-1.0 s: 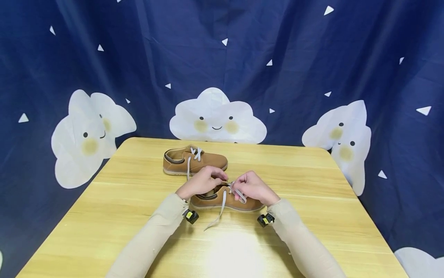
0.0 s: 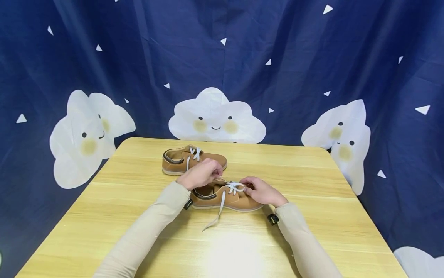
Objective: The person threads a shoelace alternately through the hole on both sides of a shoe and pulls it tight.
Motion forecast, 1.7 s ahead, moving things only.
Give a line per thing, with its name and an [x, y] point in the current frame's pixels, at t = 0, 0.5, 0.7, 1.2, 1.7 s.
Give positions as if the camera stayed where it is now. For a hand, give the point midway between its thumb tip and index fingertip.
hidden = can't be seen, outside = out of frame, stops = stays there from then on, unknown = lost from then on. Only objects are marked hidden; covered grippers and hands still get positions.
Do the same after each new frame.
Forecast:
left hand: [218, 179] [206, 160] [197, 150] [203, 164] [224, 181]

